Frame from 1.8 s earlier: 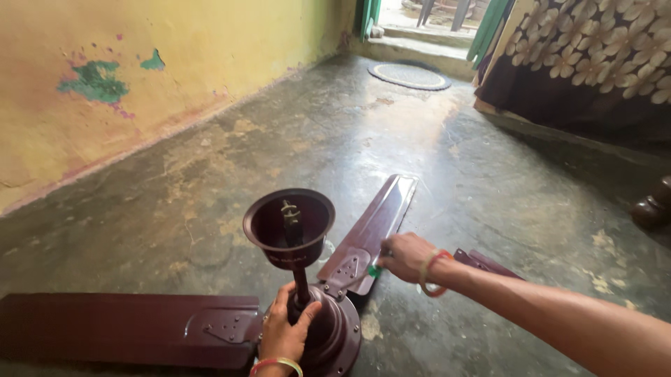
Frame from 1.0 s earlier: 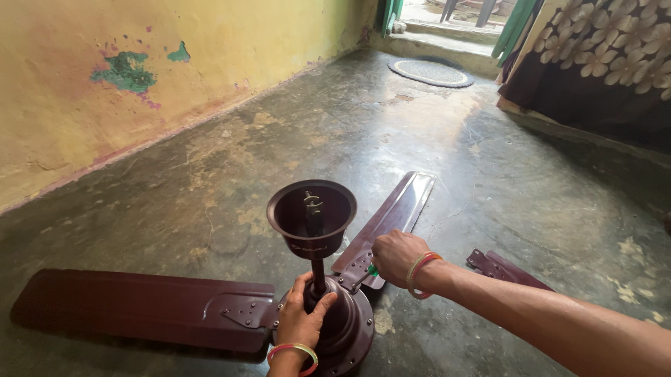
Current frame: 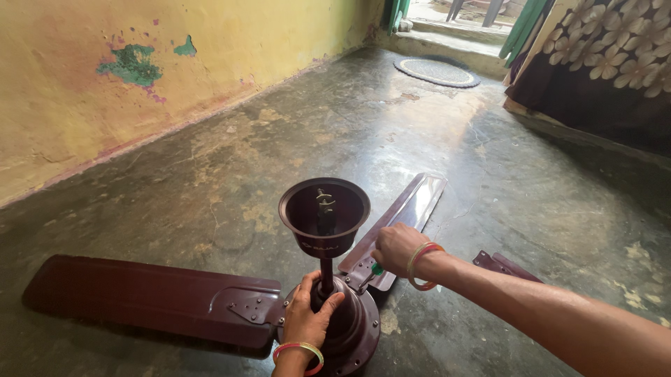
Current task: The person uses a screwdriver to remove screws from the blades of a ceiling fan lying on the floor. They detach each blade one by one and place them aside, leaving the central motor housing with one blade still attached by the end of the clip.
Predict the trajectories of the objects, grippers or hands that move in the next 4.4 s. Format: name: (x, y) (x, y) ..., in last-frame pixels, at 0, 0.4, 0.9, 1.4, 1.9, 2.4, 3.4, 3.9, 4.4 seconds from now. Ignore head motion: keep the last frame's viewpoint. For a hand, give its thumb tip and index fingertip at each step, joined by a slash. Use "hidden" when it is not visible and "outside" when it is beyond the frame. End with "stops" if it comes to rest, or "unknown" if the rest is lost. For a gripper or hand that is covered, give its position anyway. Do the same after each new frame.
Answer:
green-handled screwdriver: (376, 269) (375, 268) (371, 270) (369, 282) hidden hidden (440, 328) (428, 354) (428, 354)
right hand: (375, 251)/(391, 264) (375, 254)/(390, 261) (376, 263)/(379, 265) (370, 263)/(361, 265) (358, 272)/(366, 266) (357, 271)/(368, 264) (449, 325)/(446, 319) (365, 278)/(371, 278) (362, 282)/(362, 282)

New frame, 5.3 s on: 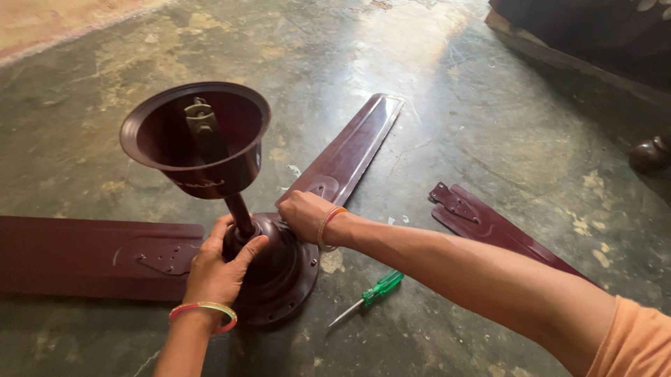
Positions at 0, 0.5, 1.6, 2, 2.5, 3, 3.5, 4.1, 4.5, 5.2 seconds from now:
green-handled screwdriver: (371, 295) (371, 295) hidden hidden hidden hidden (331, 195) (284, 197) (282, 195) (288, 198)
left hand: (265, 239)/(247, 222) (197, 276)/(215, 277) outside outside (13, 335)/(28, 330) (248, 240)/(210, 212) (246, 212)/(229, 193) (246, 223)/(237, 206) stops
right hand: (299, 224)/(297, 222) (288, 254)/(286, 247) outside outside (164, 357)/(159, 355) (378, 268)/(373, 262) (333, 183)/(331, 188) (288, 184)/(301, 189) (282, 182)/(300, 188) (290, 186)/(308, 187)

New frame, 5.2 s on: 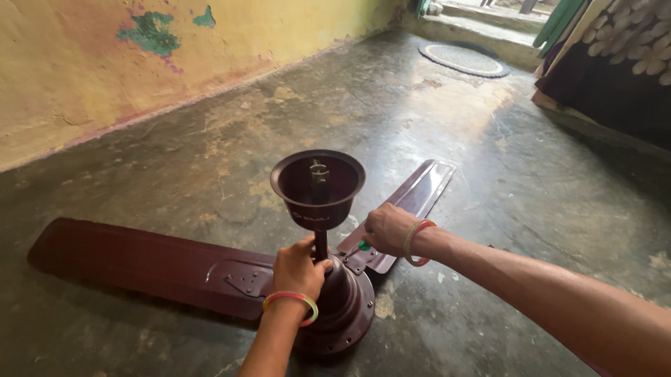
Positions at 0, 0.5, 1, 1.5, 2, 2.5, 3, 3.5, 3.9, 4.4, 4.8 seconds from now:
green-handled screwdriver: (364, 246) (359, 247) (355, 247) (350, 247) (354, 247) (342, 261) (347, 255) (352, 250) stops
left hand: (330, 263)/(324, 247) (327, 267)/(322, 252) (331, 264)/(327, 248) (325, 267)/(325, 247) (322, 266)/(321, 251) (316, 265)/(318, 248) (321, 265)/(319, 246) stops
right hand: (365, 236)/(380, 238) (361, 243)/(373, 242) (344, 240)/(338, 237) (354, 241)/(354, 243) (347, 243)/(360, 240) (344, 247)/(353, 250) (343, 256)/(352, 254) (362, 240)/(370, 245) stops

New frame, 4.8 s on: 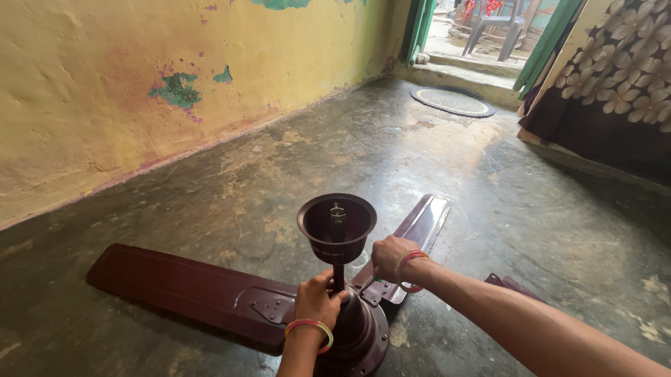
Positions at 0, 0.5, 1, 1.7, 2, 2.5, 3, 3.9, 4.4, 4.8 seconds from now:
right hand: (381, 269)/(382, 271) (370, 262)/(365, 262) (374, 268)/(374, 269) (372, 269)/(375, 270) (392, 276)/(396, 279) (371, 286)/(385, 281) (371, 271)/(373, 270) (368, 267)/(371, 266) (371, 264)/(369, 263) (371, 272)/(377, 274)

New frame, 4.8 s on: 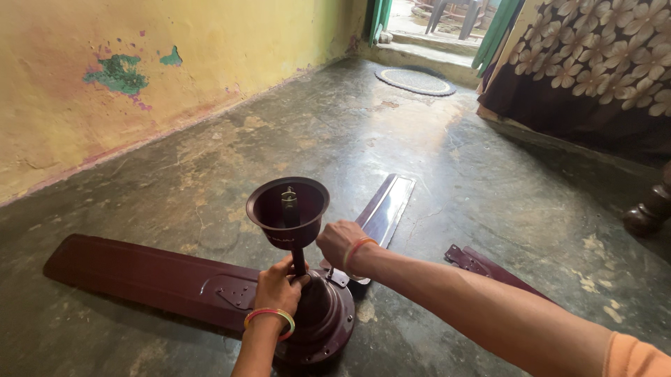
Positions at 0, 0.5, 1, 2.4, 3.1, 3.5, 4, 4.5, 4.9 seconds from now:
green-handled screwdriver: (331, 270) (329, 273) (331, 272) (331, 276) hidden hidden hidden (333, 258) (383, 275)
small silver screw: (328, 276) (327, 278) (328, 277) (328, 279) (331, 277) (330, 276) (329, 275) (328, 271) (326, 263)
right hand: (330, 251)/(337, 252) (333, 254)/(338, 254) (323, 259)/(333, 253) (326, 260)/(335, 257) (326, 248)/(329, 248) (325, 252)/(321, 251) (327, 254)/(331, 249) (331, 246)/(335, 249) (391, 270)/(388, 269)

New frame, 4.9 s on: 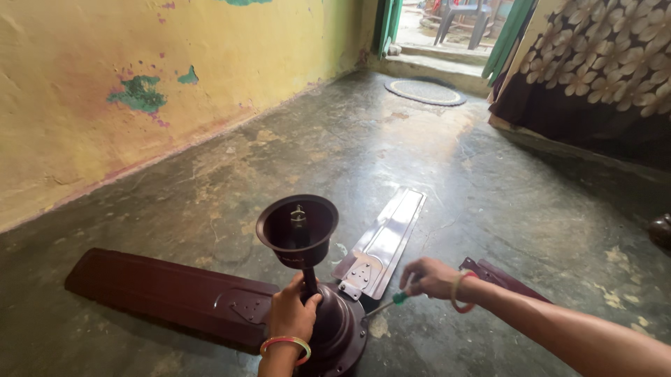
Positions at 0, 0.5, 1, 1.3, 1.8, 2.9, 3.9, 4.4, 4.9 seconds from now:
green-handled screwdriver: (397, 298) (424, 354) (416, 337) (416, 337) (416, 337) hidden hidden hidden hidden
small silver screw: (339, 284) hidden hidden hidden hidden hidden outside outside hidden
left hand: (319, 296)/(312, 279) (312, 311)/(322, 315) (328, 315)/(347, 315) (326, 313)/(347, 317) (323, 320)/(344, 322) outside outside outside (265, 365)/(269, 360)
right hand: (405, 291)/(402, 290) (421, 345)/(416, 343) (342, 286)/(344, 284) (344, 288)/(343, 287) (360, 294)/(355, 296) outside outside outside (438, 308)/(433, 310)

